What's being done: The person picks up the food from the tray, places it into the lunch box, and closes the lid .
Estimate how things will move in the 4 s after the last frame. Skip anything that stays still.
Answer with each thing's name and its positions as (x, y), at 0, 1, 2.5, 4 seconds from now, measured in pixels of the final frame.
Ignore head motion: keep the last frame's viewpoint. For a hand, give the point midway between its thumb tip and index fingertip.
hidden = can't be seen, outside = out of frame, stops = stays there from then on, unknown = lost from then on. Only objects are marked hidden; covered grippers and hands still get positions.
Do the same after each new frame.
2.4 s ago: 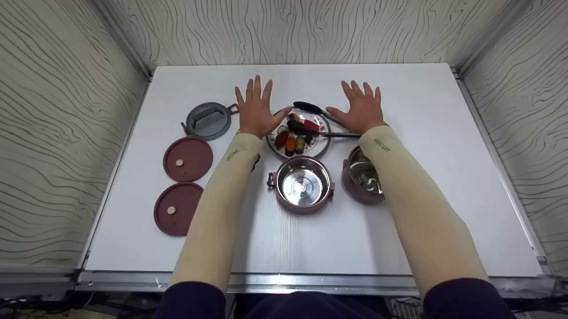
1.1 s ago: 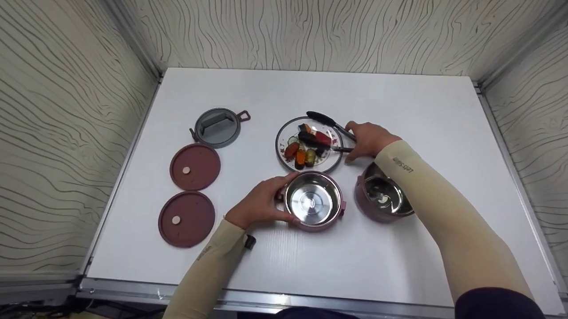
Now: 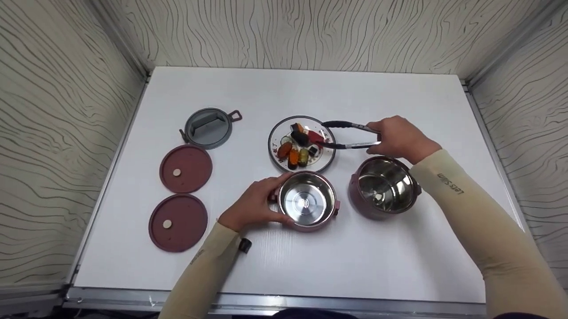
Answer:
black-tipped metal tongs: (351, 136) (344, 138) (343, 176) (357, 145)
red tuna sushi piece: (316, 137) (315, 136) (303, 180) (300, 194)
right hand: (375, 153) (367, 154) (376, 189) (390, 163)

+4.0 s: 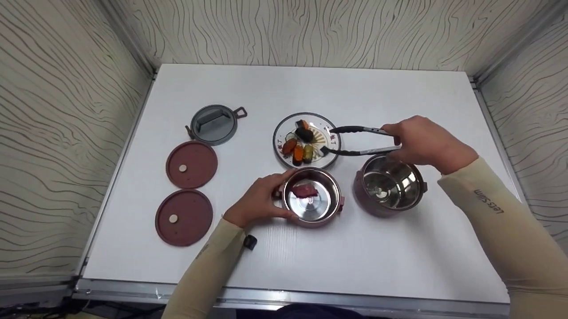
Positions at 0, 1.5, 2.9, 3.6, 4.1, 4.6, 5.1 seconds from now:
black-tipped metal tongs: (362, 141) (335, 136) (343, 143) (345, 161) (343, 179) (337, 193) (337, 196)
large black seaweed sushi piece: (304, 135) (304, 134) (310, 142) (310, 161) (305, 181) (300, 201) (298, 202)
right hand: (396, 159) (362, 153) (376, 160) (375, 174) (376, 191) (372, 202) (363, 203)

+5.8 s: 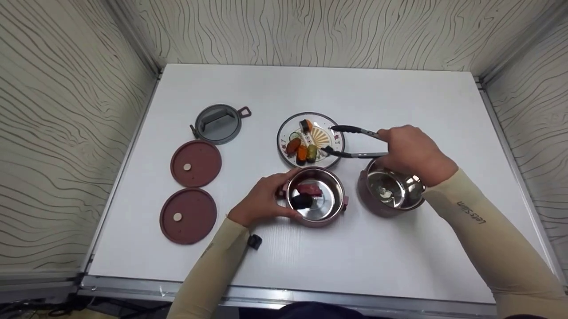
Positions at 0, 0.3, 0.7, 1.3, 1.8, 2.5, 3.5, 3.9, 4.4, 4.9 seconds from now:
black-tipped metal tongs: (359, 144) (359, 147) (352, 151) (351, 151) (355, 149) (352, 174) (342, 192) (343, 188) (346, 140) (336, 127)
small black and white maki roll: (328, 150) (328, 150) (328, 150) (328, 151) (327, 147) (319, 177) (325, 196) stops
right hand: (390, 165) (385, 170) (382, 171) (380, 173) (387, 173) (387, 191) (377, 201) (382, 200) (379, 162) (356, 151)

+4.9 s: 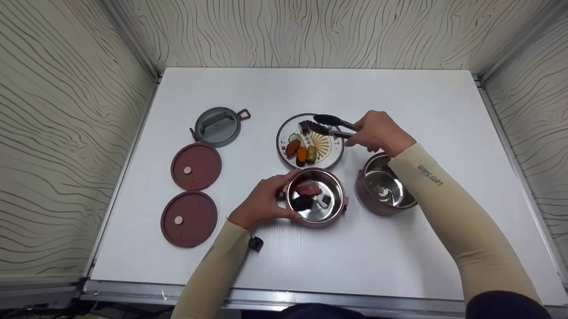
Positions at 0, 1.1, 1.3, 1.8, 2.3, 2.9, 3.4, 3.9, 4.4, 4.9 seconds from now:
black-tipped metal tongs: (335, 128) (332, 131) (333, 130) (336, 135) (338, 155) (346, 183) (346, 195) (341, 196) (340, 187) (339, 125)
orange-topped sushi piece: (304, 127) (305, 126) (306, 125) (306, 132) (305, 153) (313, 192) (320, 208) stops
right hand: (356, 151) (350, 152) (353, 153) (360, 159) (370, 175) (381, 197) (384, 199) (375, 199) (375, 190) (365, 148)

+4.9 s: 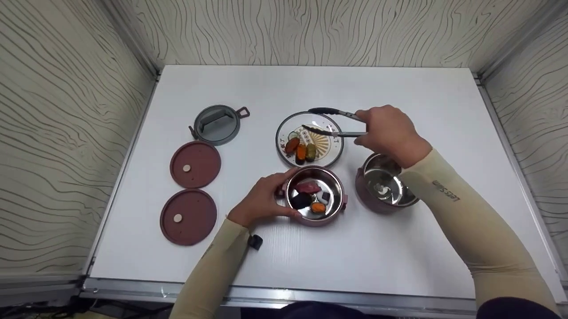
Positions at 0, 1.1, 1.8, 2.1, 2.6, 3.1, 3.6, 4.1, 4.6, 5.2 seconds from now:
black-tipped metal tongs: (338, 123) (314, 128) (336, 131) (333, 131) (335, 129) (346, 134) (345, 177) (339, 191) (335, 193) (347, 177)
round white and green maki roll: (295, 136) (295, 136) (295, 136) (295, 136) (305, 128) (309, 137) (309, 194) (308, 210) stops
right hand: (365, 146) (337, 141) (359, 142) (357, 142) (358, 143) (373, 145) (376, 181) (370, 191) (362, 192) (381, 183)

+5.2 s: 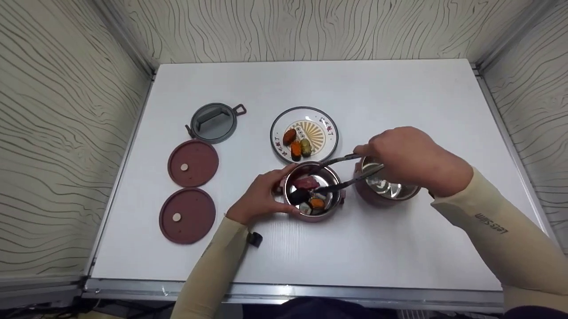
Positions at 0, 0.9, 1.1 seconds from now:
black-tipped metal tongs: (343, 172) (390, 119) (369, 121)
right hand: (378, 178) (409, 140) (394, 139)

